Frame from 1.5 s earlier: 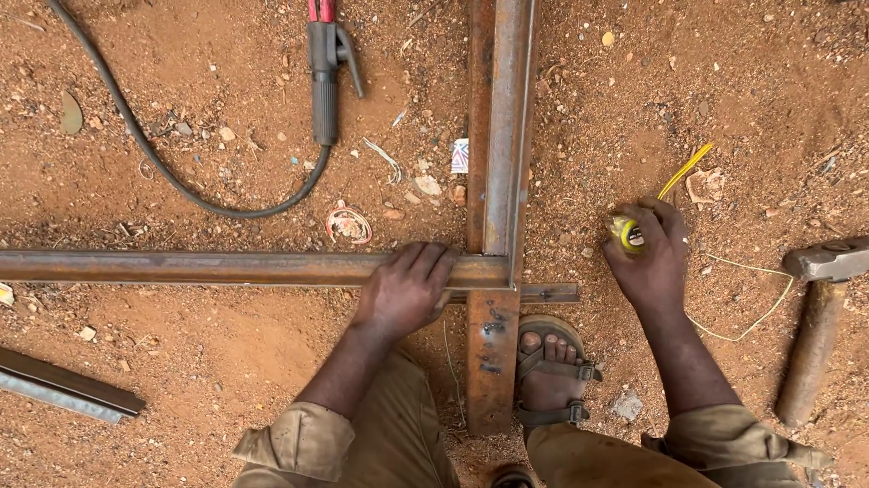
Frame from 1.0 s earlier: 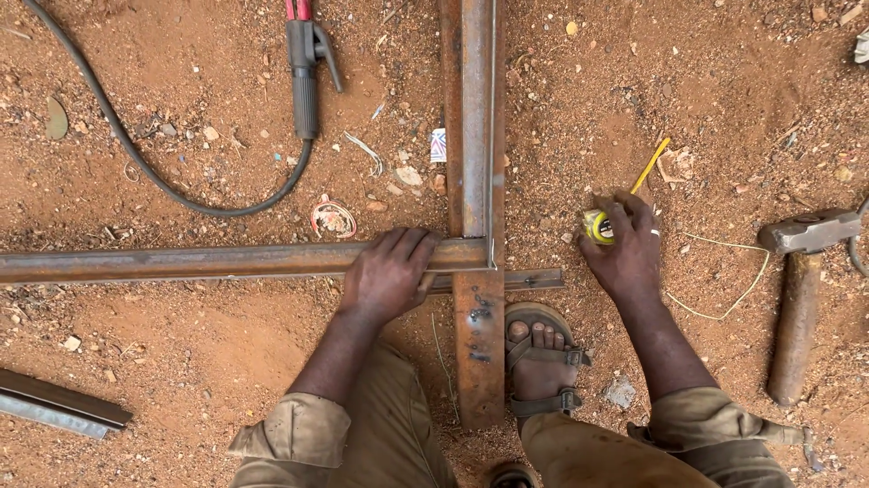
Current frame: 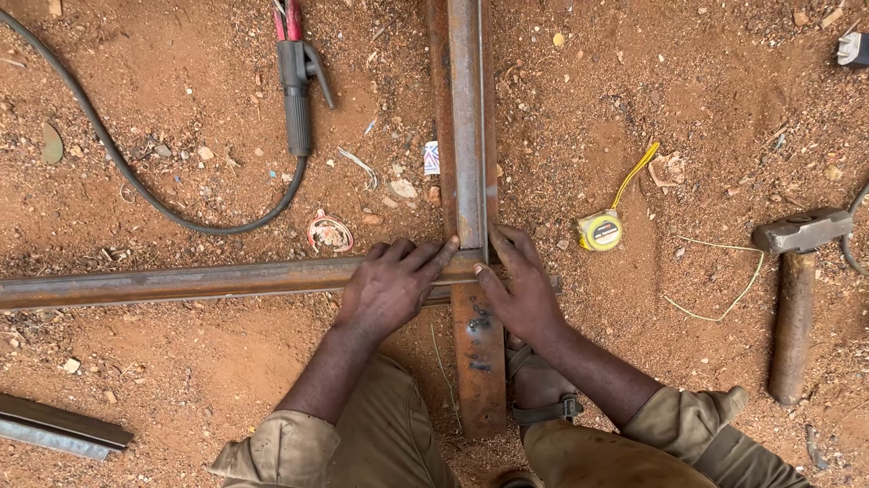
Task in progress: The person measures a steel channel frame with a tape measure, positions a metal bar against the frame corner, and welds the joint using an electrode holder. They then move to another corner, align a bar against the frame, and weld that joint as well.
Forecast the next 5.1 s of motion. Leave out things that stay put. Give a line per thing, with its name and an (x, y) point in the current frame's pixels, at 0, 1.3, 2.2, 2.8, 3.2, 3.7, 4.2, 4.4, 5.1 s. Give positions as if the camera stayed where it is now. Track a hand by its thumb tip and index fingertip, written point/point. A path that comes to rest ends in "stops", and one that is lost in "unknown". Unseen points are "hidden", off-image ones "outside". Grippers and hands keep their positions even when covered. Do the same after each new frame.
short steel angle bar: (470, 122) (470, 122) (466, 69) (453, 66) (454, 70) (456, 70) (457, 69) (458, 65) (464, 55)
right hand: (480, 269)/(489, 222) (477, 274)/(490, 218) outside outside outside outside outside outside outside

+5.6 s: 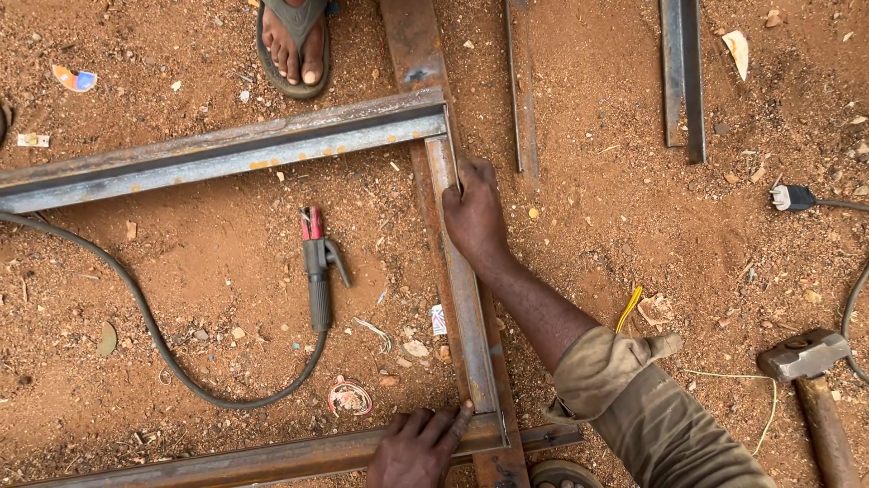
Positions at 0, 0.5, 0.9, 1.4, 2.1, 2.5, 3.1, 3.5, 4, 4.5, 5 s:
left hand: (453, 450)/(464, 408) (453, 450)/(465, 408) (448, 452)/(464, 411) (452, 453)/(463, 410) (459, 452)/(465, 410) (457, 453)/(464, 406) (448, 452)/(465, 406) (443, 458)/(464, 410) (437, 463)/(470, 415) (446, 457)/(466, 410) (444, 457)/(463, 412)
right hand: (453, 193)/(457, 157) (453, 195)/(459, 156) (458, 194)/(460, 154) (458, 194)/(458, 153) (455, 192)/(462, 151) (457, 190)/(462, 150) (458, 191)/(463, 152) (454, 189)/(463, 151) (506, 367)/(496, 333) (514, 485)/(504, 423) outside/(501, 428)

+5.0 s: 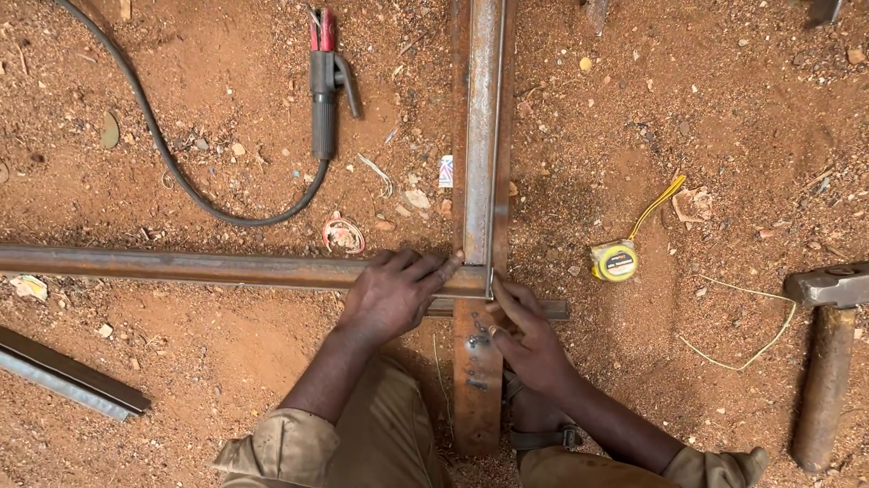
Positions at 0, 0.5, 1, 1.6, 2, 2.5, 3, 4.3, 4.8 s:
yellow tape measure: (614, 262) (614, 262) (614, 262) (614, 262) (609, 260) (620, 262) (584, 309) hidden hidden
left hand: (430, 294)/(457, 256) (430, 292)/(458, 255) (429, 294)/(459, 254) (436, 297)/(460, 252) (441, 298)/(452, 253) (456, 304)/(454, 252) (482, 314)/(472, 276) (63, 313)/(80, 313) outside
right hand: (494, 334)/(492, 279) (511, 314)/(496, 260) (511, 313)/(497, 259) (532, 294)/(519, 248) (588, 285)/(601, 240) (624, 263)/(619, 231) (581, 316)/(566, 286) unknown

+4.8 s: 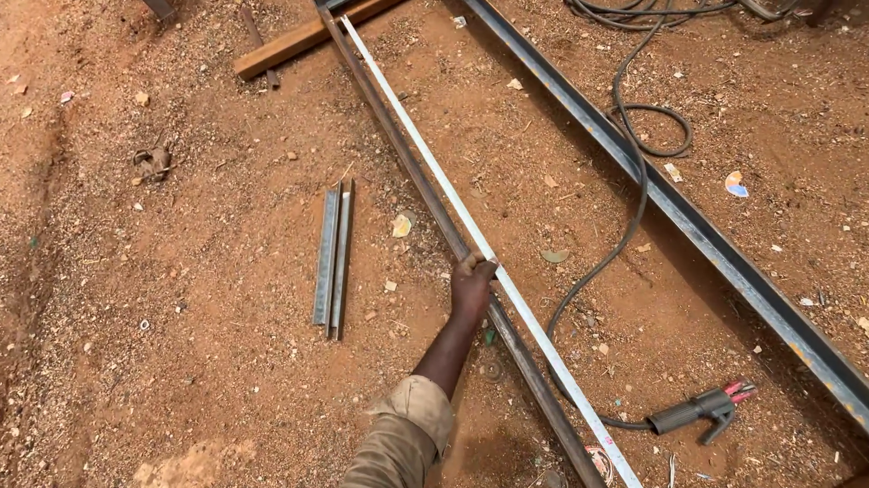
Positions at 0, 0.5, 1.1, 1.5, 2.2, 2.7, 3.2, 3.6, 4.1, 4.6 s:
yellow tape measure: hidden (609, 485) outside outside outside outside outside outside stops
left hand: (494, 259)/(494, 255) (481, 225)/(452, 214) (487, 270)/(466, 247) (520, 300)/(488, 274) outside outside outside outside stops

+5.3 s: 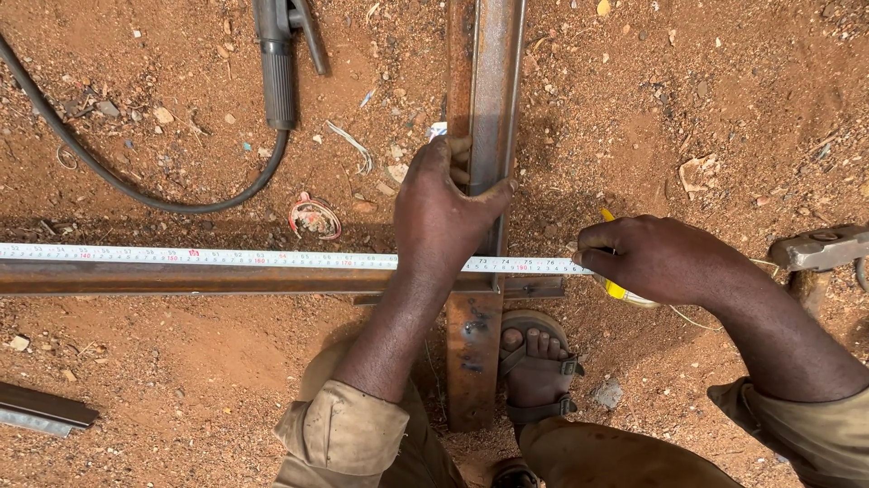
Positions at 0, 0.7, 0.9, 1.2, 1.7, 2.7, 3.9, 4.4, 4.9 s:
yellow tape measure: (626, 293) (572, 359) (555, 372) (523, 380) (506, 379) (568, 360) (608, 315) (610, 278) (610, 278)
short steel angle bar: (496, 106) (488, 113) (489, 112) (490, 113) (492, 113) (506, 109) (515, 108) (487, 80) (486, 63)
left hand: (510, 187)/(464, 148) (509, 188)/(460, 139) (507, 191)/(460, 140) (509, 188)/(459, 137) (510, 185)/(459, 136) (513, 186)/(468, 147) (505, 194)/(466, 160) (509, 189)/(454, 131) (512, 190)/(470, 139)
right hand: (576, 263)/(585, 265) (534, 338)/(511, 325) (521, 353)/(495, 338) (486, 355)/(479, 349) (466, 352)/(473, 353) (544, 387)/(516, 341) (586, 324)/(583, 287) (503, 262)/(502, 250) (504, 265)/(503, 244)

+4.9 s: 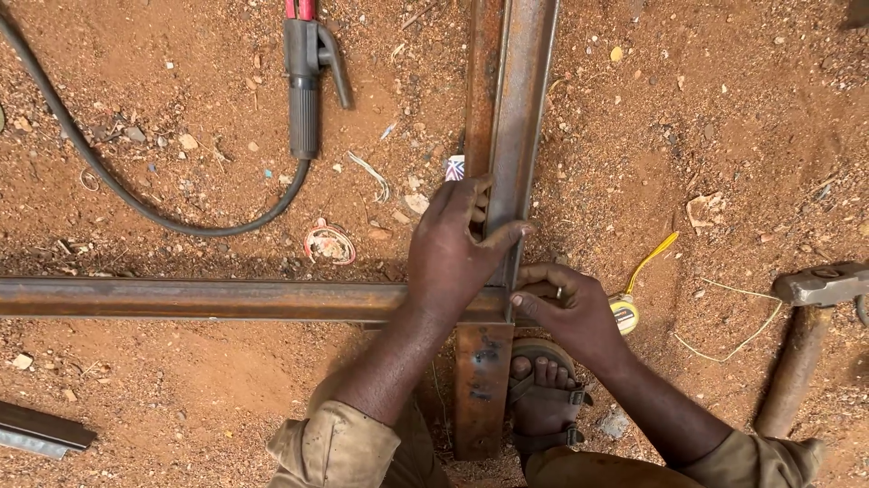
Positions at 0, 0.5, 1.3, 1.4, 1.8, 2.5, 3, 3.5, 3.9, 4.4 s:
red and black electrode holder: (303, 68) (303, 68) (303, 68) (303, 68) (303, 68) (303, 68) (281, 90) (521, 256) (790, 322) (692, 304)
short steel angle bar: (517, 125) (539, 133) (536, 135) (537, 137) (539, 134) (520, 117) stops
left hand: (530, 232)/(489, 181) (527, 223)/(489, 178) (527, 219)/(486, 179) (526, 219)/(486, 178) (525, 220)/(488, 180) (402, 171)/(357, 128) (269, 157)/(284, 168) (459, 390)/(420, 331) (270, 276)/(254, 267) (387, 457)/(361, 412)
right hand: (518, 301)/(516, 279) (520, 301)/(514, 275) (516, 313)/(514, 268) (516, 310)/(516, 264) (561, 294)/(556, 264) (607, 271)/(597, 259) (624, 279)/(612, 270) (471, 441)/(407, 315) (729, 347)/(704, 314) (682, 357)/(660, 305)

